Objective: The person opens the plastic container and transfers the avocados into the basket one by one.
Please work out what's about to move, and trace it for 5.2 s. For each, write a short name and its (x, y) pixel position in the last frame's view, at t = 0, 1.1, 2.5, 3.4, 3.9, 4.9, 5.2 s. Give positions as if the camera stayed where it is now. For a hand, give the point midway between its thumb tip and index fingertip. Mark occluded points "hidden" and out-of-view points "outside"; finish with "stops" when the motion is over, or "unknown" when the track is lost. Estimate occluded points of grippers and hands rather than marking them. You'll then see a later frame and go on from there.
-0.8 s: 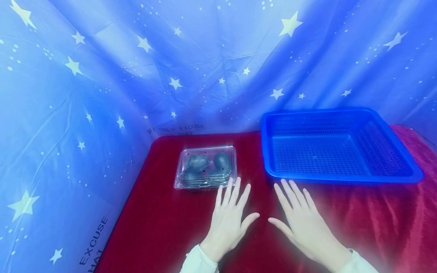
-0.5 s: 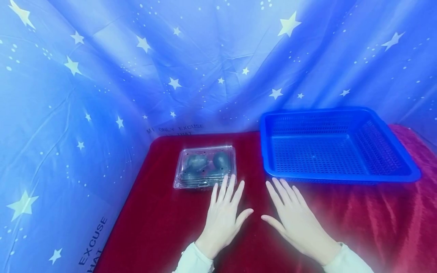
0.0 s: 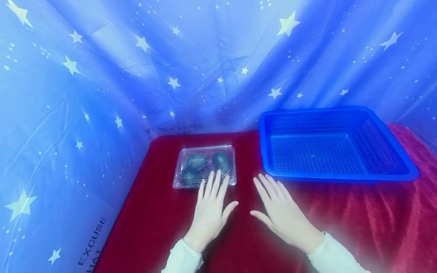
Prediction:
left hand: (238, 190) (213, 182) (194, 179) (193, 180) (192, 179) (187, 174) (186, 174)
right hand: (258, 196) (237, 183) (229, 177) (227, 174) stops

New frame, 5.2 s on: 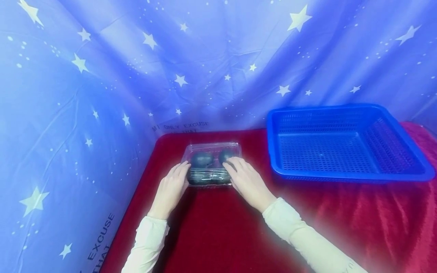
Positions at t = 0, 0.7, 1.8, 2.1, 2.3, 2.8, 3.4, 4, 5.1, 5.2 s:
clear plastic clamshell container: (212, 163) (211, 161) (210, 160) (211, 160) (210, 160) (211, 159) (211, 157) stops
left hand: (193, 172) (189, 167) (186, 159) (184, 157) (184, 155) (183, 149) (182, 143) (185, 141) (192, 157) (192, 157)
right hand: (232, 171) (235, 164) (240, 157) (241, 154) (241, 151) (241, 144) (241, 138) (241, 138) (243, 157) (243, 157)

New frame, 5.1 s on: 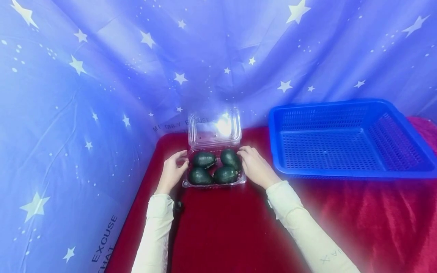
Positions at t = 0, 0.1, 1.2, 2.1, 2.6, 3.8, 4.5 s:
right hand: (244, 156) (245, 156) (241, 157) (231, 157) (231, 159) (226, 158) (226, 154)

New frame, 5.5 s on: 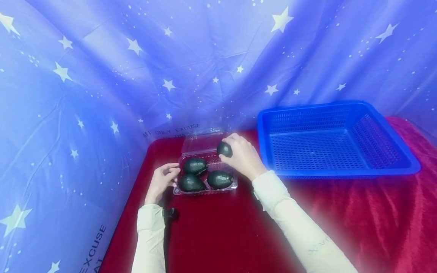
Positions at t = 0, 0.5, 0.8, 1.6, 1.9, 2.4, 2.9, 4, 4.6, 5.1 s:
dark green avocado: (225, 150) (234, 145) (242, 142) (258, 135) (263, 135) (269, 134) (278, 137) (281, 148) (284, 158) (284, 158)
right hand: (227, 148) (236, 142) (244, 139) (260, 132) (264, 132) (272, 131) (280, 133) (284, 146) (283, 145) (274, 141)

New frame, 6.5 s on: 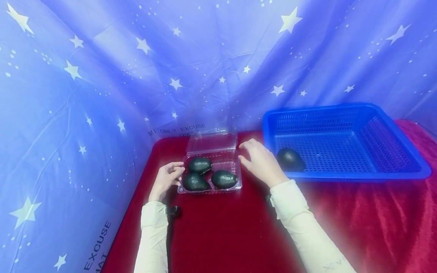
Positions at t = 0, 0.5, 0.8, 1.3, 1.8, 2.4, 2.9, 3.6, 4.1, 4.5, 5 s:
dark green avocado: (224, 180) (224, 180) (224, 180) (224, 180) (221, 179) (221, 179) (221, 177) (225, 171) (233, 164) (242, 158) (252, 153)
right hand: (245, 152) (233, 163) (230, 168) (223, 174) (224, 180) (223, 178) (223, 176) (229, 172) (236, 163) (246, 156) (255, 151)

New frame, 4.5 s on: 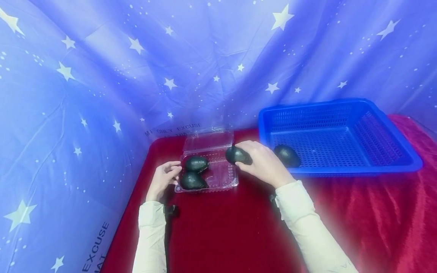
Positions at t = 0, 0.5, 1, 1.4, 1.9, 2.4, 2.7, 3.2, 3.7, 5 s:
dark green avocado: (238, 156) (248, 151) (254, 147) (258, 146) (265, 143) (273, 141) (277, 142) (282, 146) (282, 147) (282, 151)
right hand: (241, 154) (251, 148) (257, 145) (260, 143) (268, 140) (276, 137) (281, 137) (285, 142) (285, 143) (286, 151)

